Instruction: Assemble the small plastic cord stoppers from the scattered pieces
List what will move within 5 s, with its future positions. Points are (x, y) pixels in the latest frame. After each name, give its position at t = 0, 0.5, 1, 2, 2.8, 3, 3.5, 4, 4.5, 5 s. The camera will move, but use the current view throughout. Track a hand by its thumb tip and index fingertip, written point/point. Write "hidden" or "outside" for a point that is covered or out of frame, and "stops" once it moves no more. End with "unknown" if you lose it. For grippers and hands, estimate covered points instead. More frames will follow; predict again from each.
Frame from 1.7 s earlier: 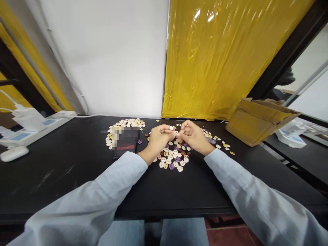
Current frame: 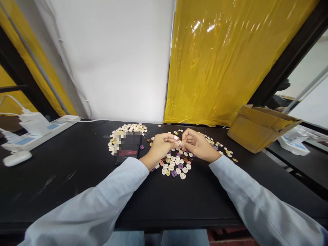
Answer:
white plastic cord stopper: (180, 143) (183, 137) (180, 139) hidden hidden hidden hidden hidden hidden hidden
left hand: (181, 144)/(179, 140) (160, 128)/(163, 125) (155, 139)/(159, 139) (163, 135)/(167, 136) (166, 135)/(171, 135) (163, 132)/(167, 131) (163, 129)/(165, 129) (162, 127)/(165, 127) (165, 128)/(168, 130) (163, 133)/(164, 132)
right hand: (180, 146)/(185, 141) (184, 140)/(184, 134) (181, 140)/(177, 138) (190, 134)/(186, 133) (179, 133)/(176, 128) (175, 135)/(171, 131) (182, 130)/(180, 124) (184, 125)/(193, 108) (181, 124)/(189, 107) (178, 127)/(188, 108)

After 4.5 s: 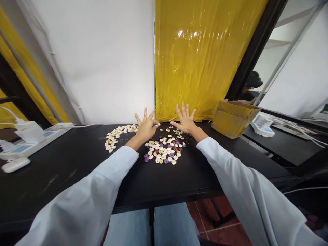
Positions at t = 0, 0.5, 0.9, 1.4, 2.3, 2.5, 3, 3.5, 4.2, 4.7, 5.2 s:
left hand: (157, 126)/(159, 127) (156, 131)/(156, 130) (159, 138)/(159, 139) (155, 138)/(158, 134) (162, 139)/(166, 138) (163, 139)/(167, 140) (165, 137)/(167, 133) (165, 137)/(169, 133) (166, 137)/(167, 133) (169, 138)/(168, 134) (168, 136)/(170, 136)
right hand: (170, 122)/(176, 106) (168, 124)/(175, 107) (175, 133)/(175, 133) (176, 141)/(180, 142) (173, 135)/(176, 136) (171, 135)/(174, 135) (167, 138)/(167, 136) (168, 137)/(169, 135) (167, 137)/(169, 136) (169, 139)/(171, 136) (169, 138)/(173, 137)

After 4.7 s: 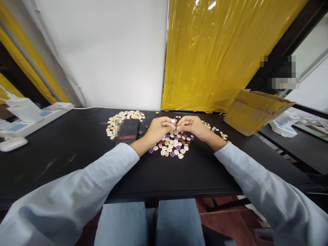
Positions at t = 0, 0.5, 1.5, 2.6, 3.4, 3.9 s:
left hand: (176, 129)/(175, 124) (176, 127)/(177, 126) (166, 127)/(172, 128) (158, 112)/(162, 112) (157, 129)/(161, 130) (163, 128)/(165, 129)
right hand: (177, 130)/(178, 127) (177, 129)/(180, 129) (176, 137)/(174, 137) (183, 127)/(182, 127) (182, 123)/(182, 126) (179, 124)/(179, 123)

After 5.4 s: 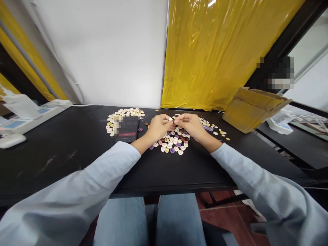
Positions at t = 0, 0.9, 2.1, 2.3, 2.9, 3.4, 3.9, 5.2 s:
brown plastic cord stopper: hidden hidden hidden hidden (184, 126) (176, 123) (175, 121) (176, 125)
left hand: (174, 123)/(172, 122) (176, 122)/(174, 124) (150, 124)/(153, 123) (156, 121)/(160, 119) (173, 129)/(174, 125) (177, 127)/(173, 124) stops
right hand: (173, 122)/(175, 122) (174, 124)/(177, 122) (188, 137)/(189, 137) (191, 141)/(188, 139) (185, 129)/(185, 130) (178, 122)/(179, 124) (177, 119)/(179, 124) (177, 126)/(179, 129)

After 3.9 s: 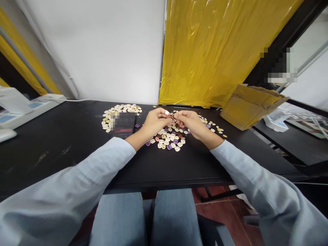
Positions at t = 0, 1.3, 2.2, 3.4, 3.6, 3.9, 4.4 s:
left hand: (173, 122)/(170, 116) (173, 123)/(171, 118) (161, 125)/(167, 123) (143, 119)/(153, 116) (144, 121)/(152, 118) (140, 116)/(146, 113) (136, 107)/(140, 105)
right hand: (174, 115)/(176, 121) (174, 122)/(176, 126) (188, 131)/(190, 130) (188, 118)/(186, 118) stops

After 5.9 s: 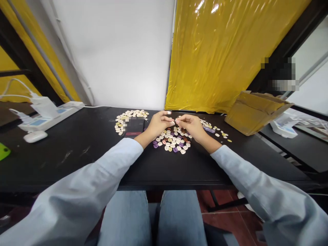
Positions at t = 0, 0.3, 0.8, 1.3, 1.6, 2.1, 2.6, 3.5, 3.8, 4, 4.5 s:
white plastic cord stopper: (175, 122) (175, 125) (174, 125) (177, 123) (186, 121) hidden hidden hidden hidden hidden hidden
left hand: (175, 125)/(172, 115) (175, 128)/(173, 116) (177, 127)/(172, 116) (176, 123)/(175, 115) (159, 117)/(161, 114) (165, 124)/(167, 123) (171, 130)/(177, 124) (172, 189)/(188, 156) (170, 183)/(189, 153) (172, 162)/(187, 154) unknown
right hand: (175, 122)/(178, 122) (175, 125)/(177, 125) (174, 126)/(175, 127) (176, 123)/(178, 125) (186, 121)/(188, 123) (188, 123)/(189, 124) (188, 128)/(189, 129) (187, 138)/(188, 140) (184, 144)/(186, 144) (186, 145)/(187, 146) (187, 126)/(188, 128)

